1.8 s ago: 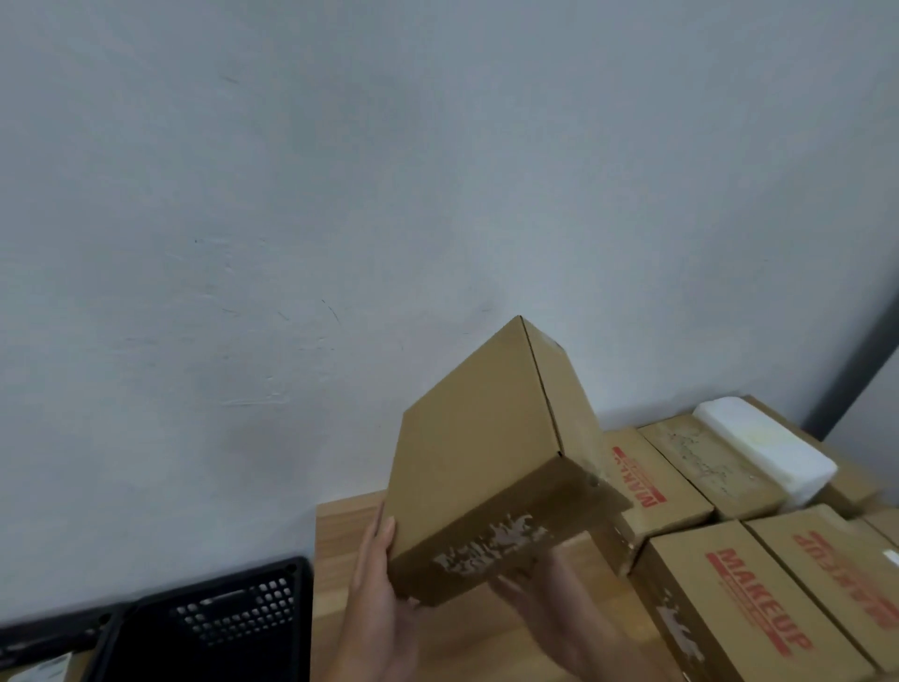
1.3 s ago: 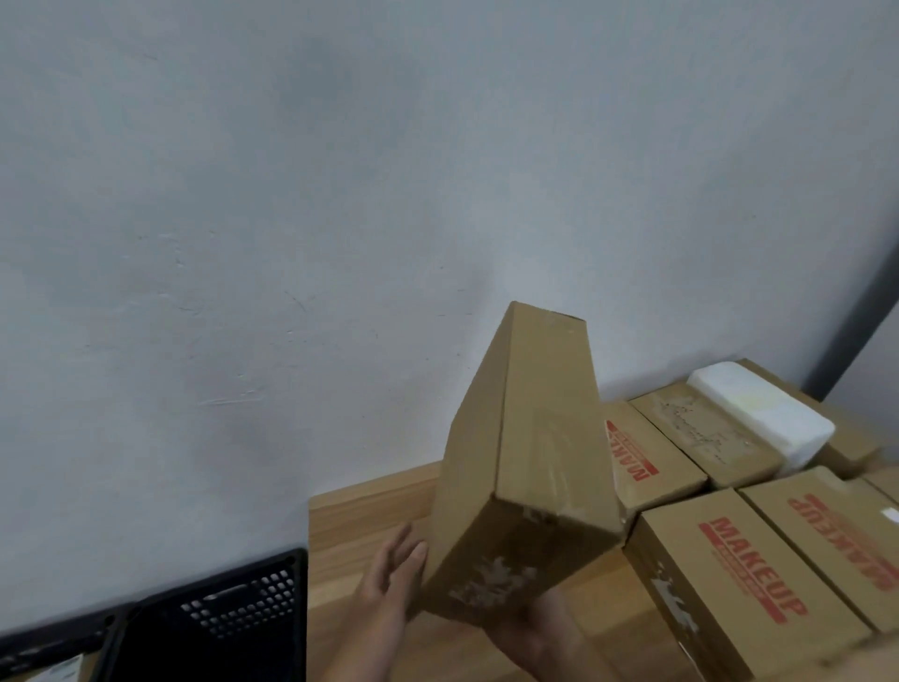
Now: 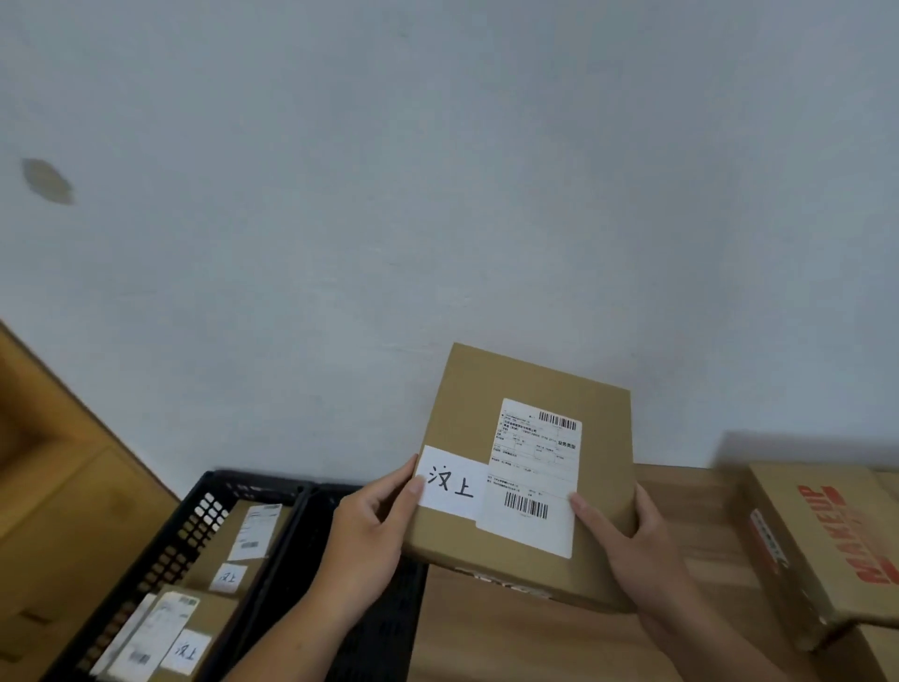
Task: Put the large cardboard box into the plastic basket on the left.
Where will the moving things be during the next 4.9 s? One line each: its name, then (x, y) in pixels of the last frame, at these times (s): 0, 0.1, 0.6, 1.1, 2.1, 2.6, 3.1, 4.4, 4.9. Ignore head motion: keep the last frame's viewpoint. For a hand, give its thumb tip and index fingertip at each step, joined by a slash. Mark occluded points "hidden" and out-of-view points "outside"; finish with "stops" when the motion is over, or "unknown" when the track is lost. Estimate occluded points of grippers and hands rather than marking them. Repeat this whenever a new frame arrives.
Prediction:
large flat cardboard box: (527, 475) (499, 481) (264, 536) (176, 518) (129, 456) (209, 505) (217, 537) (196, 529) (196, 529)
left hand: (418, 480)/(429, 456) (378, 486)/(393, 463) (119, 539)/(152, 514) (57, 531)/(77, 509) (66, 462)/(75, 455) (155, 517)/(160, 509) (164, 551)/(165, 537) (100, 514)/(117, 491) (136, 559)/(177, 518)
right hand: (578, 499)/(599, 467) (546, 504)/(567, 471) (324, 559)/(355, 517) (217, 525)/(249, 493) (141, 461)/(180, 442) (216, 514)/(253, 494) (226, 551)/(264, 533) (162, 528)/(193, 499) (169, 622)/(213, 585)

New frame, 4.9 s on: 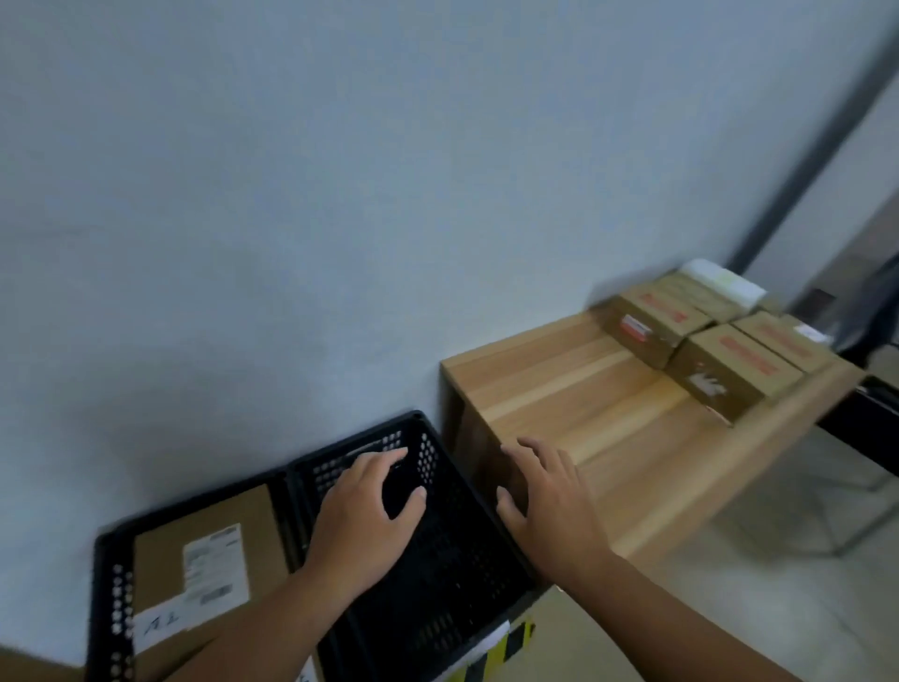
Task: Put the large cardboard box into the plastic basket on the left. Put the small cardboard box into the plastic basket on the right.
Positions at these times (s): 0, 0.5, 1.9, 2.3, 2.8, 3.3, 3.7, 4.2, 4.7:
small labeled cardboard box: hidden (805, 331) (805, 331) (805, 331) (805, 331) (800, 329) (801, 330) (830, 301) (864, 278)
left hand: (433, 481)/(418, 442) (740, 470)/(714, 432) (841, 317)/(820, 301) (859, 305)/(830, 293) (835, 309)/(809, 297) (828, 314)/(799, 312) (829, 315)/(806, 312) (835, 313)/(818, 304) (856, 287)/(848, 279)
right hand: (510, 492)/(515, 451) (806, 481)/(806, 445) (872, 342)/(866, 325) (883, 328)/(874, 315) (851, 321)/(840, 309) (804, 327)/(789, 310) (804, 329)/(790, 310) (839, 304)/(823, 282) outside/(884, 249)

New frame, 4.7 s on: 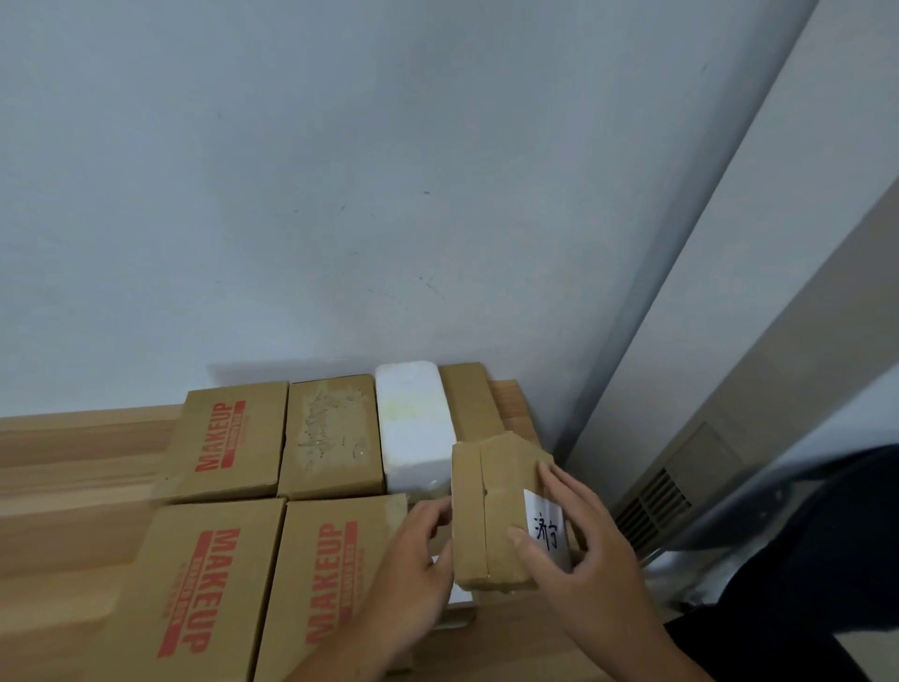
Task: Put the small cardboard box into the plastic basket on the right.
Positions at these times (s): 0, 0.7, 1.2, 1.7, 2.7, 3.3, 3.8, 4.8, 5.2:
small labeled cardboard box: (506, 512) (421, 553) (284, 614) outside outside outside outside outside outside
left hand: (469, 526)/(475, 499) (379, 556)/(379, 526) (228, 642)/(228, 602) outside outside outside outside outside outside
right hand: (505, 541)/(536, 459) (465, 555)/(460, 519) (308, 627)/(313, 589) outside outside outside outside outside outside

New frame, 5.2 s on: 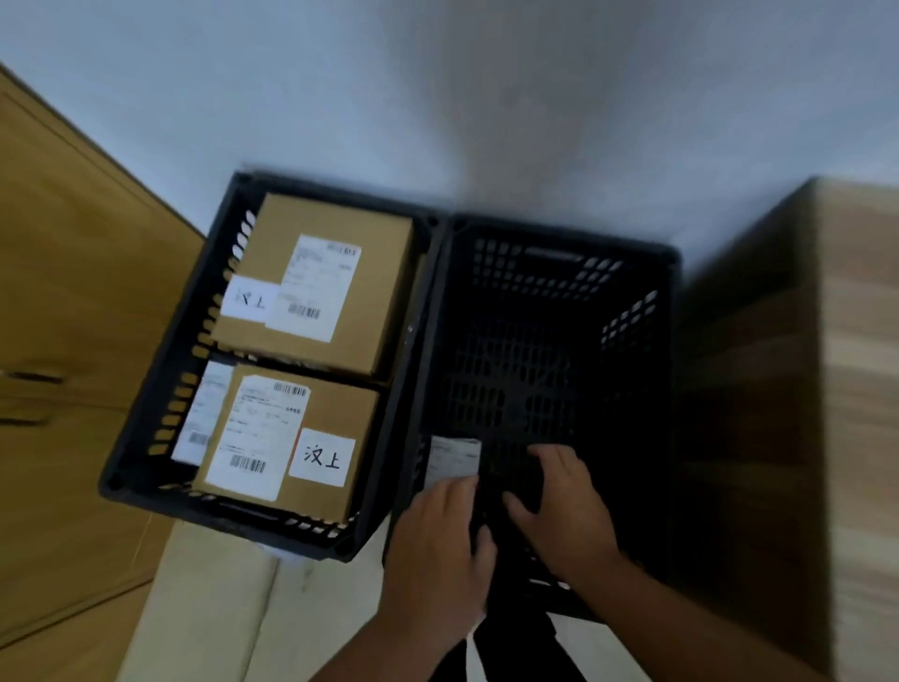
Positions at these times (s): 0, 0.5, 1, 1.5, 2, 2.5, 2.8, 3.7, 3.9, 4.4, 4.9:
left hand: (488, 516)/(481, 467) outside/(859, 650) unknown
right hand: (505, 497)/(527, 454) outside unknown

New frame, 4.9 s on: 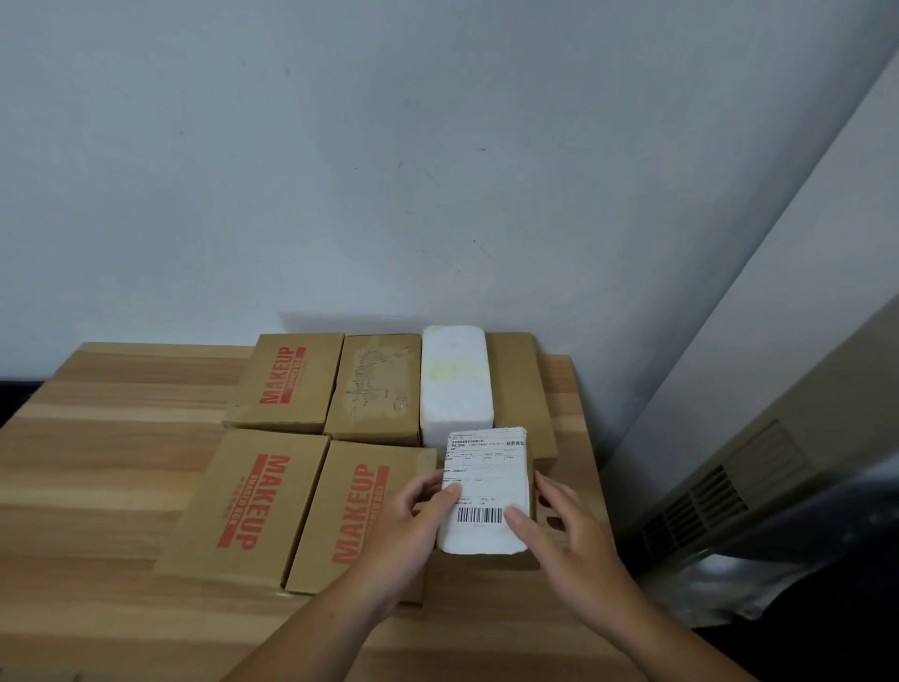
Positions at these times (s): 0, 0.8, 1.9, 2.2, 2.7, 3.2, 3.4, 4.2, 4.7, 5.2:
small labeled cardboard box: (487, 492) (280, 559) outside outside outside outside outside outside outside outside
left hand: (457, 486)/(460, 471) (205, 583)/(211, 559) outside outside outside outside outside outside outside outside
right hand: (508, 516)/(524, 464) (279, 595)/(288, 555) outside outside outside outside outside outside outside outside

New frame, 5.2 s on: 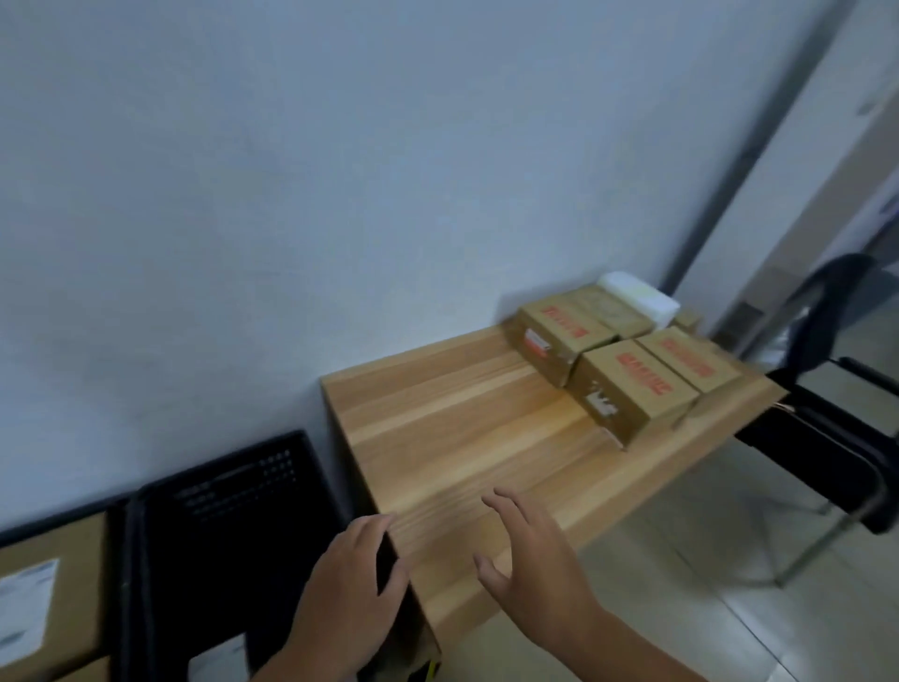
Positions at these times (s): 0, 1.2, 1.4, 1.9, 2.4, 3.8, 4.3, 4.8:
cardboard box with red MAKEUP print: (688, 363) (688, 363) (688, 363) (688, 363) (692, 359) (732, 323) (747, 292) (761, 263)
left hand: (420, 544)/(411, 496) (710, 359)/(697, 339) (698, 337)/(685, 320) (678, 329)/(656, 318) (690, 346)/(660, 334) (746, 338)/(740, 335) (781, 280)/(767, 269) (831, 236)/(772, 231)
right hand: (482, 557)/(487, 495) (749, 384)/(746, 362) (731, 359)/(729, 342) (693, 334)/(684, 320) (700, 341)/(686, 340) unknown

